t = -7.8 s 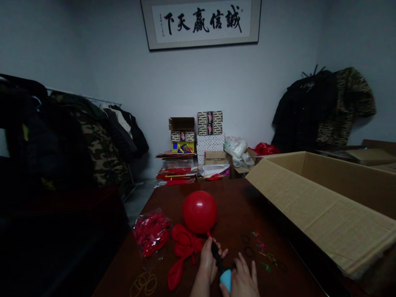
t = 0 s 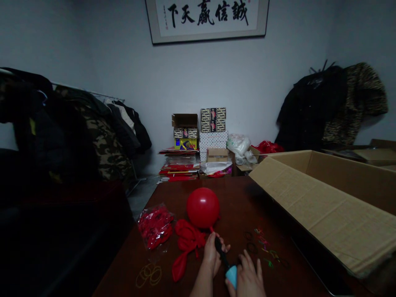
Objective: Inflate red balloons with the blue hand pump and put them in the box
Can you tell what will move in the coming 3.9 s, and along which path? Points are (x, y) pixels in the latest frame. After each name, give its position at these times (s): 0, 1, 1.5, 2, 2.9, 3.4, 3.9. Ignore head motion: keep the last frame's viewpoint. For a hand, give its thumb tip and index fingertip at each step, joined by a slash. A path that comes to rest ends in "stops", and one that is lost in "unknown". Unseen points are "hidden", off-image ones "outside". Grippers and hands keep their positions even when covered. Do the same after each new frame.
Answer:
blue and black hand pump: (231, 273) (226, 271) (227, 273) (229, 268) (227, 273) (228, 271) (225, 262)

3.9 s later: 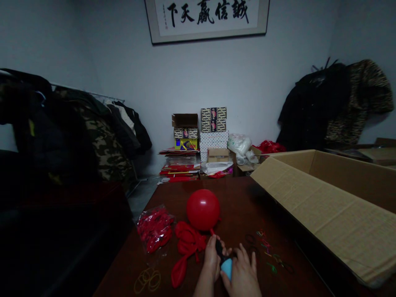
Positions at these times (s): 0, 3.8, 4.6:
blue and black hand pump: (227, 267) (232, 279) (234, 275)
left hand: (216, 234)/(218, 239) (217, 237)/(221, 243) (221, 241)/(221, 243)
right hand: (225, 272)/(231, 260) (234, 288)/(238, 278) (236, 282)/(240, 271)

